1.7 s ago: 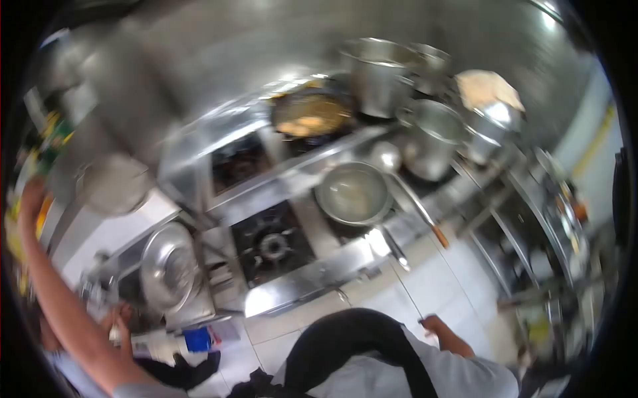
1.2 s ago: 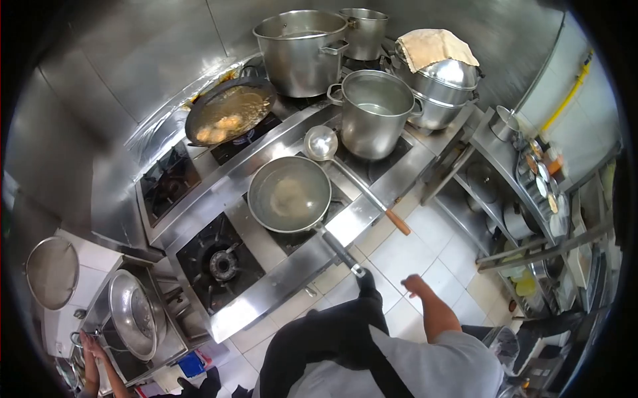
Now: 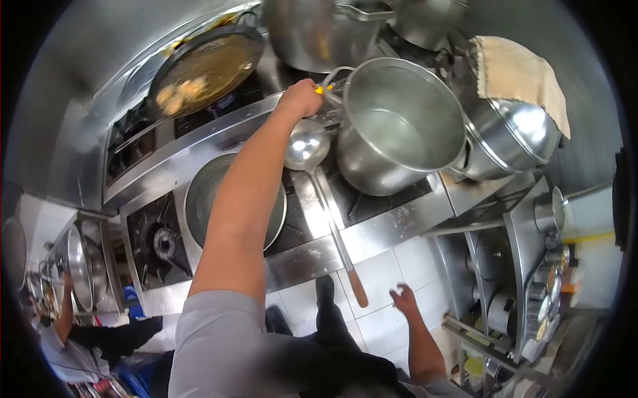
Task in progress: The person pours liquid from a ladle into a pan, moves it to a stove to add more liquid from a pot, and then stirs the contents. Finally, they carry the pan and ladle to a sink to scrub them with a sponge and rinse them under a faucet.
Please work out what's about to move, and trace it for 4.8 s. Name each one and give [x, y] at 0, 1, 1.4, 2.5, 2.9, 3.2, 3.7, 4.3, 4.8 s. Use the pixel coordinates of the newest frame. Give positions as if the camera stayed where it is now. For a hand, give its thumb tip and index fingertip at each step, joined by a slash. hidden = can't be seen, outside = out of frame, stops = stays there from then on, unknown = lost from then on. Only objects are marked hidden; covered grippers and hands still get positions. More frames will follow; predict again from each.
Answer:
yellow-handled gas lighter: [323, 90] [146, 295] [252, 261] [334, 196] [332, 194] [333, 194] [176, 301] hidden hidden
left hand: [319, 96]/[312, 90] [153, 337]/[139, 312] [239, 295]/[241, 268] [340, 210]/[335, 196] [340, 208]/[334, 193] [338, 207]/[335, 192] [166, 338]/[157, 316] unknown
right hand: [389, 291]/[398, 285] [376, 289]/[379, 289] [369, 314]/[369, 308] [341, 263]/[343, 256] [338, 261]/[337, 259] [337, 262]/[336, 260] [354, 281]/[354, 279] [354, 266]/[359, 269] [353, 282]/[363, 273]

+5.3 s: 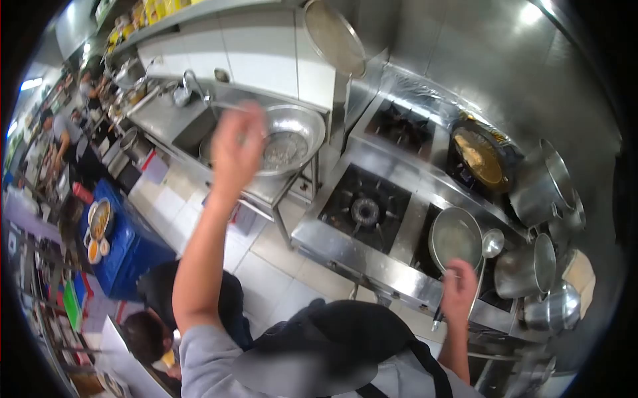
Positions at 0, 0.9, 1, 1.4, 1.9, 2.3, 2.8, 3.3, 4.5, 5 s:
frying pan with black handle: [206, 150] [206, 150] [206, 150] [206, 150] [230, 151] [193, 131] [190, 135] [197, 127] stops
brown-grey scouring pad: hidden hidden hidden hidden [167, 91] [167, 91] [165, 92] [183, 98] [236, 143] [240, 142]
left hand: [261, 128]/[257, 109] [202, 383]/[203, 381] [188, 376]/[189, 373] [160, 242]/[165, 241] [176, 163]/[181, 164] [179, 134]/[181, 139] stops
right hand: [448, 274]/[451, 263] [218, 285]/[218, 280] [198, 266]/[199, 260] [162, 157]/[167, 157] [233, 187]/[241, 188] [188, 139]/[188, 147] [167, 88]/[170, 85] [182, 101]/[184, 101] [229, 148]/[233, 148] [235, 146]/[242, 138]

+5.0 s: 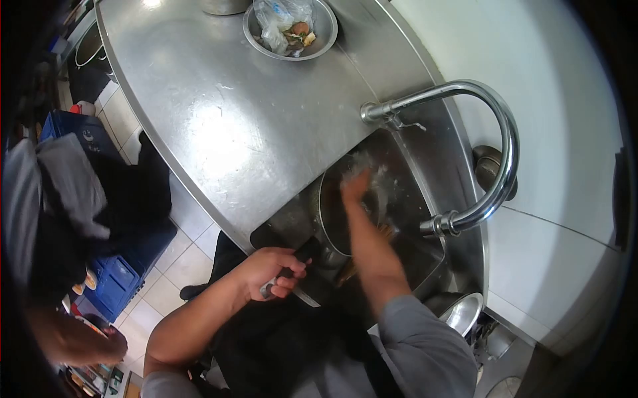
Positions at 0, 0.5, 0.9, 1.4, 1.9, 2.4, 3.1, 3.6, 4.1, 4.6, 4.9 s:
frying pan with black handle: [345, 207] [338, 206] [321, 206] [329, 217] [329, 218] [339, 214] [339, 203] [336, 203] [334, 203] stops
green soapy sponge: hidden hidden outside outside outside [352, 233] [357, 170] [346, 169] [346, 171] stops
left hand: [302, 267]/[308, 262] [298, 270]/[302, 262] [285, 281]/[285, 269] [266, 282]/[269, 257] [278, 276]/[280, 254] [309, 284]/[305, 283] [314, 282]/[311, 278] stops
right hand: [348, 173]/[366, 165] [352, 170]/[357, 161] [366, 156]/[364, 145] outside outside [356, 235]/[363, 225] [352, 185]/[349, 177] [340, 170]/[340, 167] [328, 168]/[324, 159] [326, 164]/[323, 159] [336, 188]/[338, 182]

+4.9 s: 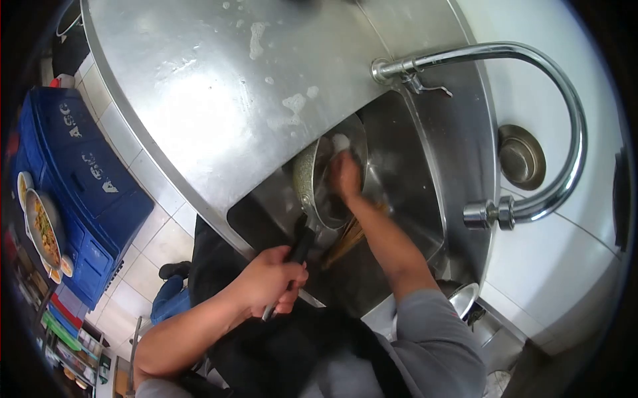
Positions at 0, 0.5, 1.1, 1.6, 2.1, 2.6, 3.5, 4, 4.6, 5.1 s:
green soapy sponge: [340, 144] hidden hidden [354, 132] hidden hidden [355, 137] [329, 206] [341, 167] [350, 139]
right hand: [330, 158]/[333, 152] [318, 143]/[318, 137] [347, 190]/[346, 183] [341, 148]/[341, 147] [326, 138]/[327, 130] [319, 135]/[321, 130] [346, 158]/[342, 153] [324, 207]/[317, 199] [322, 132]/[321, 126] [342, 158]/[342, 158]

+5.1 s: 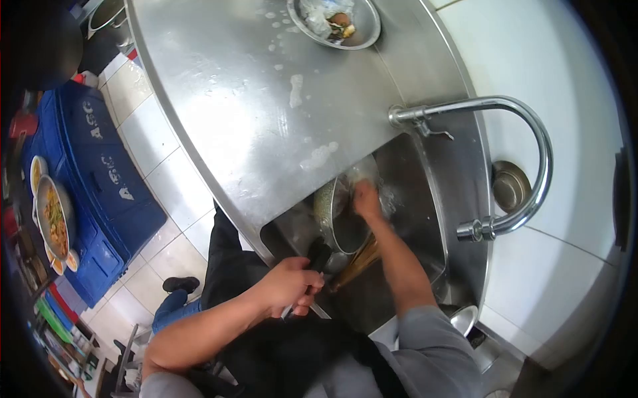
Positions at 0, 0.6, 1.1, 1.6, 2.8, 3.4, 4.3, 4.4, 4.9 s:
frying pan with black handle: [345, 206] [354, 207] [352, 211] [369, 234] [365, 236] [363, 233] [355, 233] [362, 237] [369, 240]
green soapy sponge: [362, 173] [366, 176] [371, 179] [363, 120] stops
chrome faucet lever: [437, 132] [437, 132] [437, 132] [423, 135] [412, 145] stops
left hand: [320, 282]/[320, 277] [323, 278]/[323, 273] [322, 277]/[324, 273] [287, 315]/[280, 307] [268, 318]/[265, 308] [271, 323]/[269, 311] [279, 321]/[275, 311] [280, 318]/[276, 306] [278, 322]/[275, 312]
right hand: [355, 190]/[355, 190] [327, 208]/[323, 204] [391, 183]/[388, 176] [414, 149]/[422, 147] [340, 180]/[344, 179] [345, 173]/[346, 172] [368, 209]/[371, 207] [350, 192]/[351, 185] [324, 214]/[337, 187]

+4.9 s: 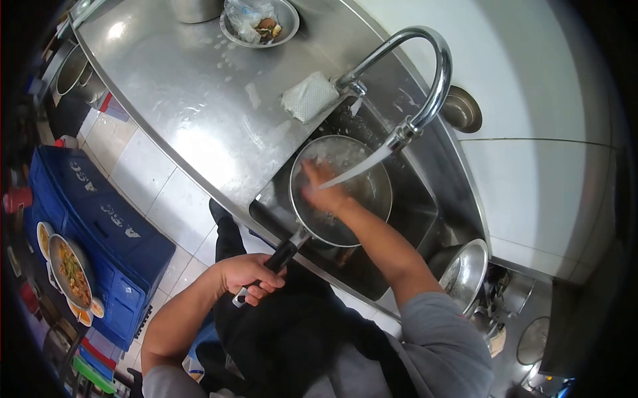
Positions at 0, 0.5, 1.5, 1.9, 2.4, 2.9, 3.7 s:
frying pan with black handle: [341, 191] [328, 173] [325, 180] [333, 183] [339, 186] [332, 180] [329, 180]
right hand: [305, 188]/[309, 162] [312, 180]/[317, 166] [331, 212]/[328, 206] [308, 174]/[304, 167] [306, 180]/[305, 172] [324, 142]/[328, 147] [302, 210]/[301, 208]

